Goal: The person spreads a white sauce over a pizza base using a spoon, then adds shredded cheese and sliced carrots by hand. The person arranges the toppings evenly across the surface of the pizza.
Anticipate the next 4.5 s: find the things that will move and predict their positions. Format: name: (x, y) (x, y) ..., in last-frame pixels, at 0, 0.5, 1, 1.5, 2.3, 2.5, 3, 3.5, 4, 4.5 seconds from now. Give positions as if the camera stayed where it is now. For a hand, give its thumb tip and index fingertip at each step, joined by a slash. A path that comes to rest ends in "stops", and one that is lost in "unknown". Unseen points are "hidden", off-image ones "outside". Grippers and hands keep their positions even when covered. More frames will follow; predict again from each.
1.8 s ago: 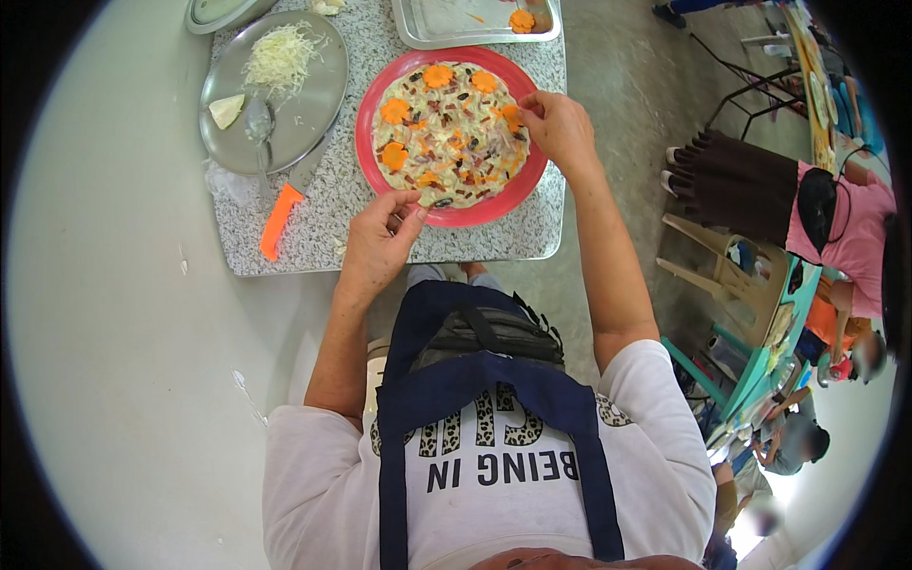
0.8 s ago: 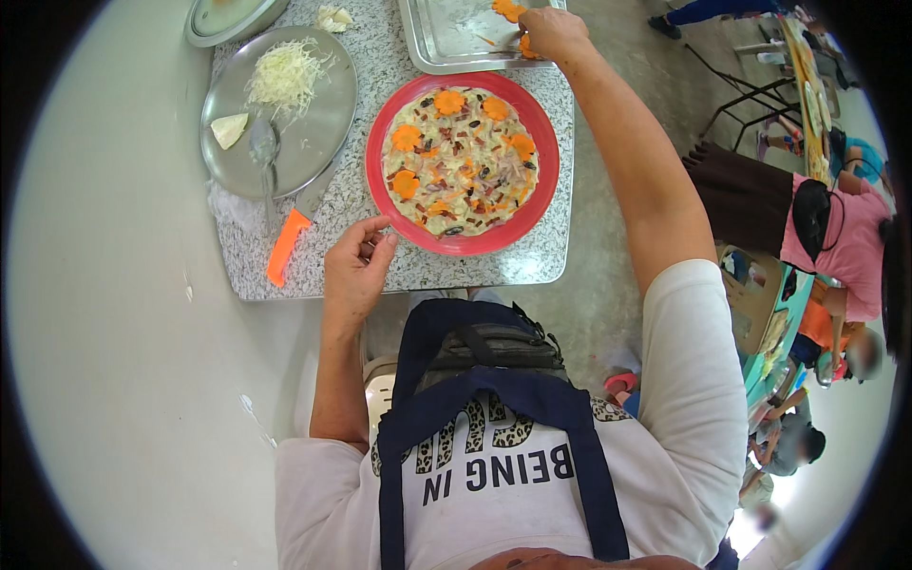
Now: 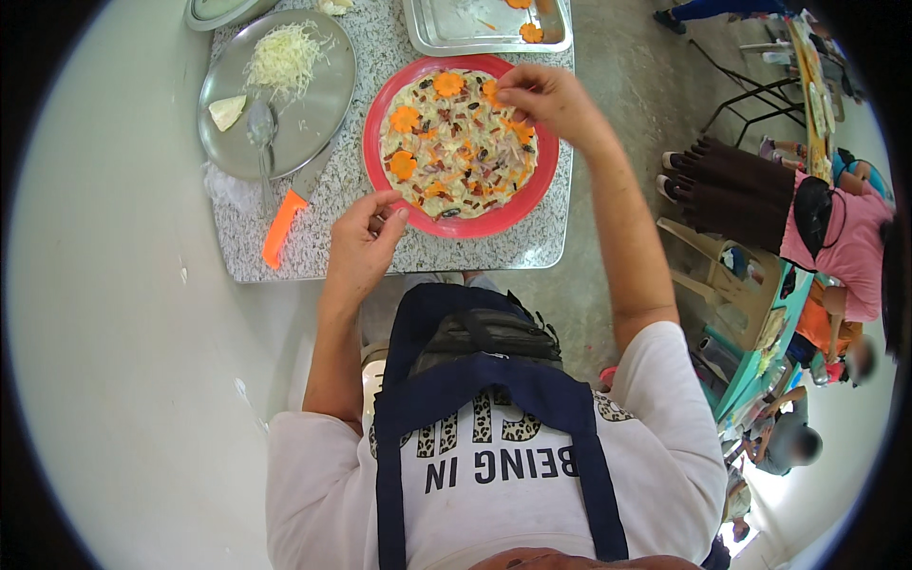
flower-shaped carrot slice: (493, 91) (460, 126) stops
flower-shaped carrot slice: hidden hidden hidden hidden outside outside (491, 99) (473, 163) (473, 174) (475, 174)
left hand: (403, 213)/(398, 195) (412, 224)/(406, 207) (411, 224)/(403, 208) (411, 224)/(404, 207) (363, 229)/(357, 214) (355, 231)/(350, 215) (375, 227)/(371, 210) (401, 229)/(395, 211) stops
right hand: (499, 92)/(498, 89) (463, 119)/(471, 113) (461, 123)/(470, 117) (471, 124)/(478, 116) outside outside (507, 94)/(506, 87) (482, 162)/(486, 155) (482, 170)/(488, 164) (528, 95)/(534, 90)

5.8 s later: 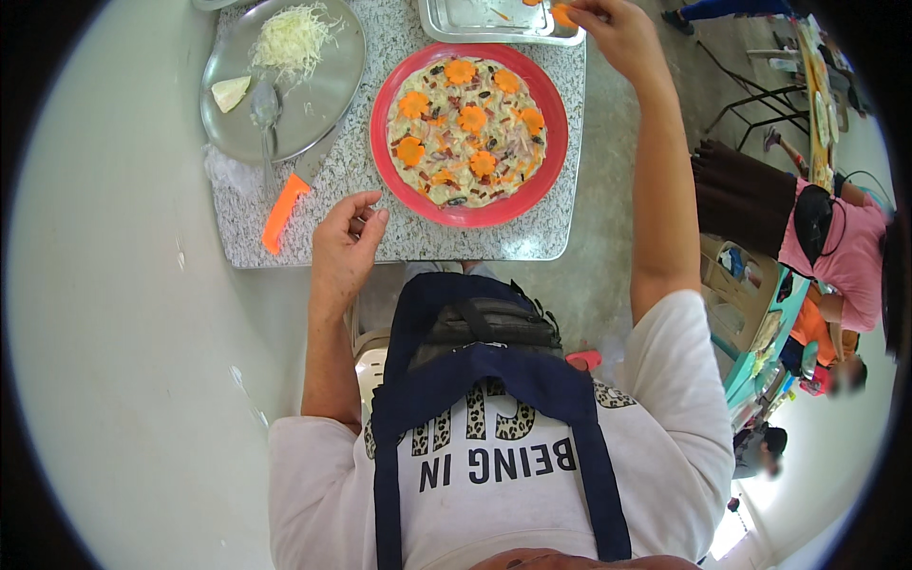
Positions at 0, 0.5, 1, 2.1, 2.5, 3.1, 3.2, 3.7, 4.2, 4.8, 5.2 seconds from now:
flower-shaped carrot slice: (564, 16) (510, 219) (495, 215) (530, 213) (526, 209) (530, 183) (527, 179) (518, 172) (523, 171) (432, 177) (432, 177)
left hand: (384, 215)/(378, 198) (417, 241)/(413, 232) (429, 227)/(421, 222) (474, 162)/(465, 149) (467, 152)/(456, 148) (443, 165)/(432, 159) (434, 179)/(422, 174) (442, 203)/(435, 199) (444, 202)/(436, 198) (463, 134)/(457, 126) outside
right hand: (569, 19)/(571, 8) (521, 217)/(519, 211) (503, 215)/(504, 209) (531, 213)/(530, 208) (527, 209)/(527, 204) (531, 180)/(532, 173) (527, 178)/(529, 172) (520, 163)/(520, 156) (521, 157)/(523, 152) (539, 178)/(541, 172) (585, 242)/(589, 236)

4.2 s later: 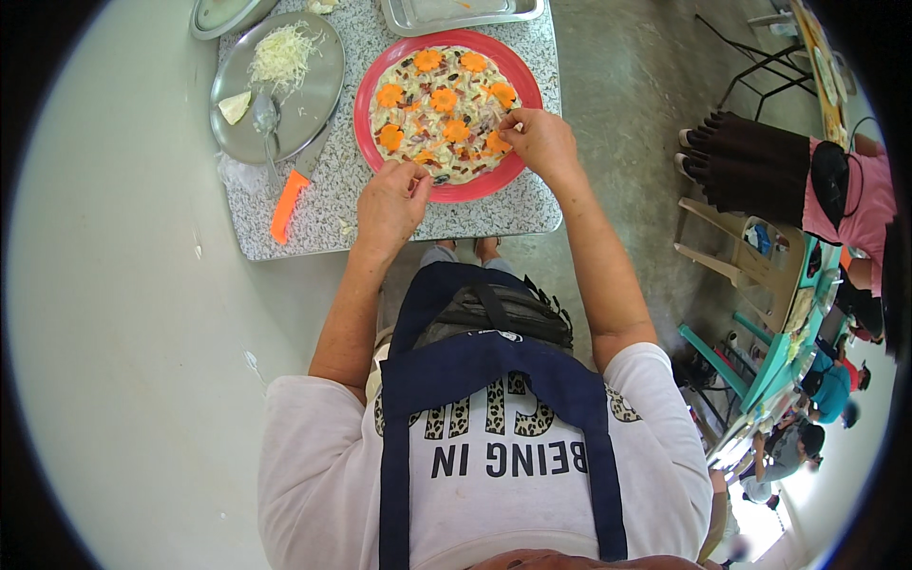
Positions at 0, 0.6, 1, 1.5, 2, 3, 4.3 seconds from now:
flower-shaped carrot slice: hidden outside outside outside outside (430, 191) (448, 170)
left hand: (429, 181)/(422, 178) (437, 114)/(432, 108) outside outside outside (419, 187)/(416, 185) (437, 165)/(430, 160)
right hand: (505, 133)/(507, 129) (521, 150)/(524, 145) (579, 212)/(584, 206) (597, 253)/(599, 249) (589, 257)/(592, 252) (515, 177)/(518, 170) (458, 182)/(469, 176)

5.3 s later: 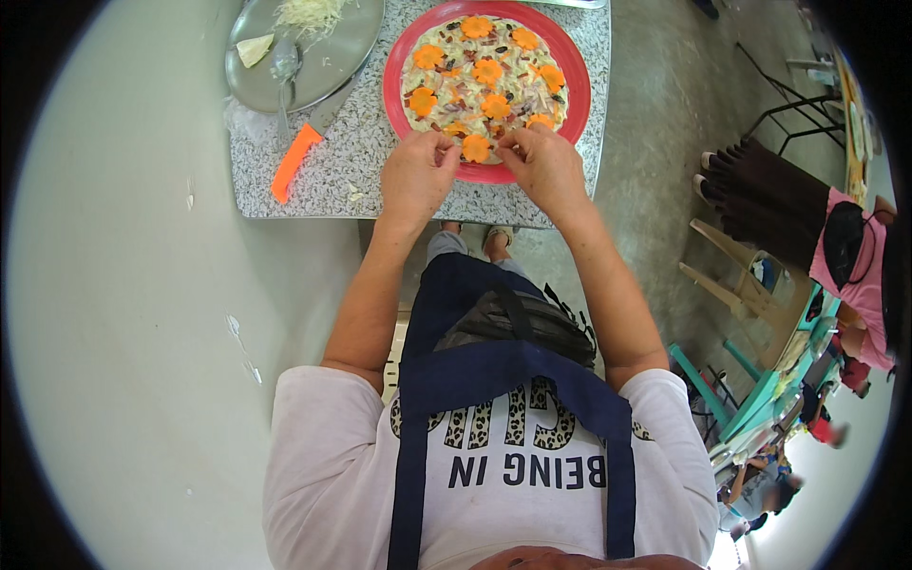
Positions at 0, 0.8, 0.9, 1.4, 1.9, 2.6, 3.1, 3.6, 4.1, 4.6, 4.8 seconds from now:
left hand: (456, 151)/(443, 145) (464, 147)/(457, 141) (463, 145)/(456, 138) (462, 129)/(454, 120) (495, 114)/(489, 89) (478, 103)/(473, 94) (481, 124)/(478, 118) (459, 138)/(457, 131) (472, 119)/(467, 109) (476, 122)/(469, 111) (467, 118)/(460, 104)
right hand: (503, 151)/(508, 146) (501, 163)/(503, 155) (521, 149)/(523, 142) (554, 138)/(561, 137) (547, 139)/(554, 136) (547, 137)/(552, 133) (510, 107)/(520, 103) (509, 94)/(519, 92) (502, 118)/(508, 109) (493, 125)/(502, 118) (501, 120)/(511, 113)

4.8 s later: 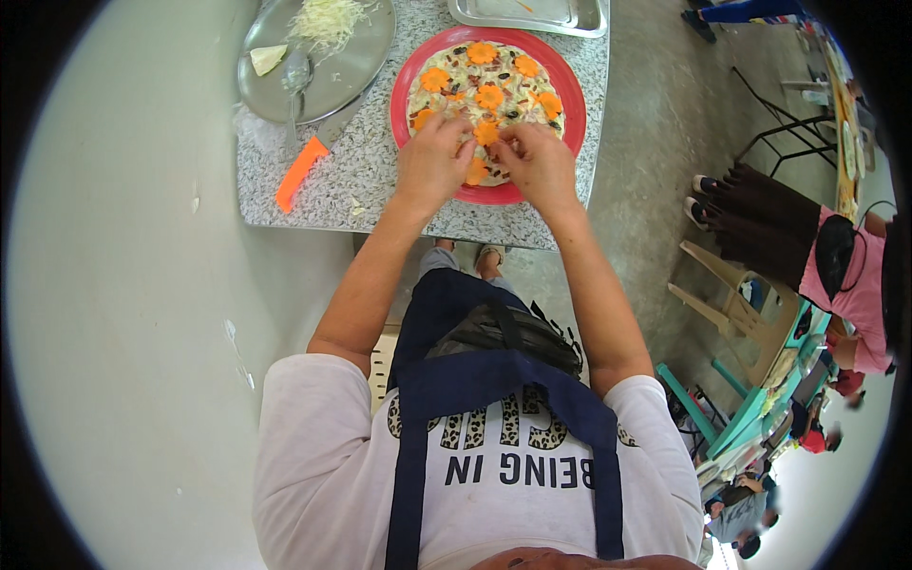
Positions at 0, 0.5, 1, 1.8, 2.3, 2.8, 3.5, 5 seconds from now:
left hand: (467, 141)/(461, 127) (386, 158)/(380, 153) (425, 123)/(418, 110) (293, 115)/(283, 110) (299, 109)/(292, 119) (292, 74)/(292, 74) (312, 11)/(315, 0) (301, 8)/outside
right hand: (499, 144)/(509, 138) (555, 189)/(562, 184) (542, 193)/(550, 188) (551, 207)/(557, 202) (545, 202)/(549, 197) (542, 197)/(548, 192) (558, 210)/(564, 206) (554, 199)/(558, 195)

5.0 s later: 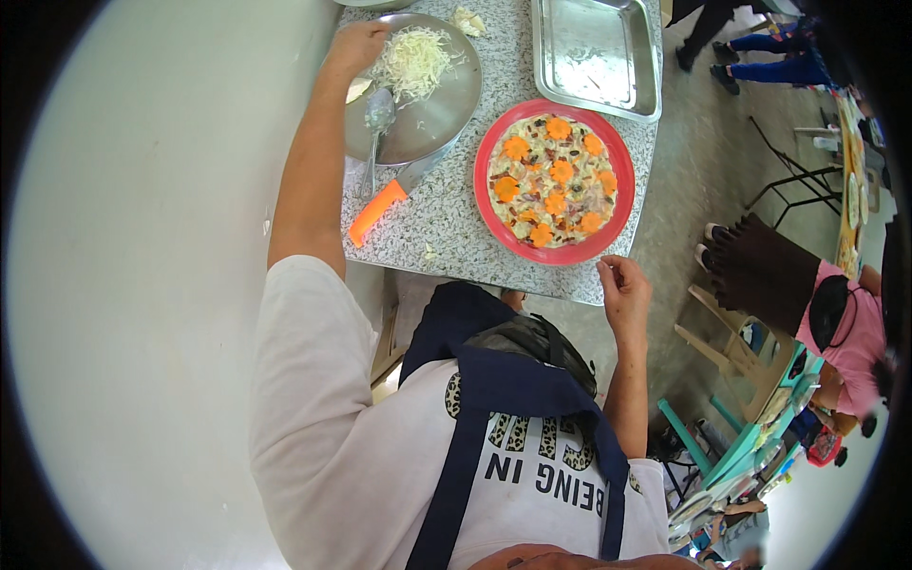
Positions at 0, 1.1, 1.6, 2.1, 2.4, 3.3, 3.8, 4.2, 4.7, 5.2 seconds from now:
pale cabbage wedge: (358, 88) (433, 221) (460, 293) (443, 297) (447, 293) (462, 286) (470, 295) (484, 321) (450, 257) (416, 95)
pale cabbage leaf: hidden hidden hidden hidden hidden hidden (483, 272) (503, 260) (538, 248) (516, 238)
left hand: (383, 40)/(384, 29) (432, 228)/(437, 197) (469, 307)/(467, 271) (459, 308)/(453, 278) (460, 303)/(453, 273) (467, 291)/(468, 264) (474, 311)/(478, 271) (474, 336)/(502, 294) (449, 260)/(454, 234) (429, 116)/(411, 89)
right hand: (602, 264)/(605, 260) (505, 258)/(504, 236) (487, 318)/(486, 294) (474, 322)/(472, 309) (477, 306)/(480, 298) (482, 309)/(476, 289) (496, 280)/(487, 265) (512, 259)/(500, 250) (553, 248)/(543, 236) (538, 241)/(528, 228)

